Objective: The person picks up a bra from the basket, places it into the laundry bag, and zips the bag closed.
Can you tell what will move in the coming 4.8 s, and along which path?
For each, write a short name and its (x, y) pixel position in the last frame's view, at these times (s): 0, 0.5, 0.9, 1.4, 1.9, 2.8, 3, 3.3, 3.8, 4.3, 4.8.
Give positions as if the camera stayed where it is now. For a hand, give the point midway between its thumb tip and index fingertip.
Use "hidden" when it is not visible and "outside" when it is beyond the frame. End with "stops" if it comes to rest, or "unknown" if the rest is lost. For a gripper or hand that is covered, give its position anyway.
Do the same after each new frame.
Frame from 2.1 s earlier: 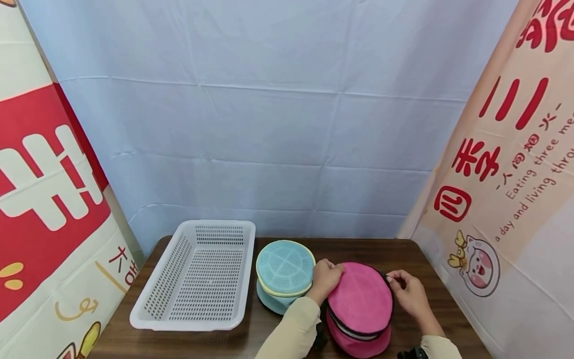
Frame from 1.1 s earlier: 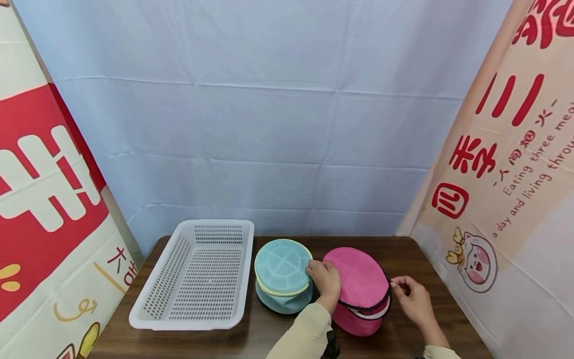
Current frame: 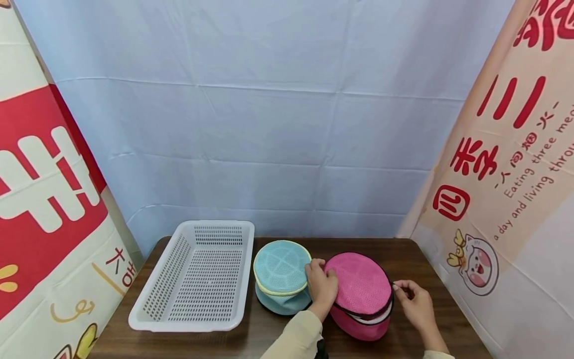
left hand: (334, 265) (338, 254) (341, 251) (344, 251) (345, 260) (337, 259) (338, 260) (339, 262) (336, 264) (334, 265) (337, 268)

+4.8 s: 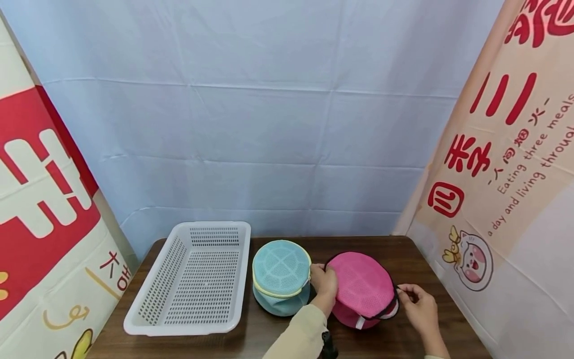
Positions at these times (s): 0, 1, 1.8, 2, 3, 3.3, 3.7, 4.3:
left hand: (334, 267) (339, 252) (347, 253) (346, 257) (341, 257) (338, 255) stops
right hand: (405, 289) (398, 274) (393, 272) (392, 272) (389, 273) (392, 275) (395, 281) (400, 286)

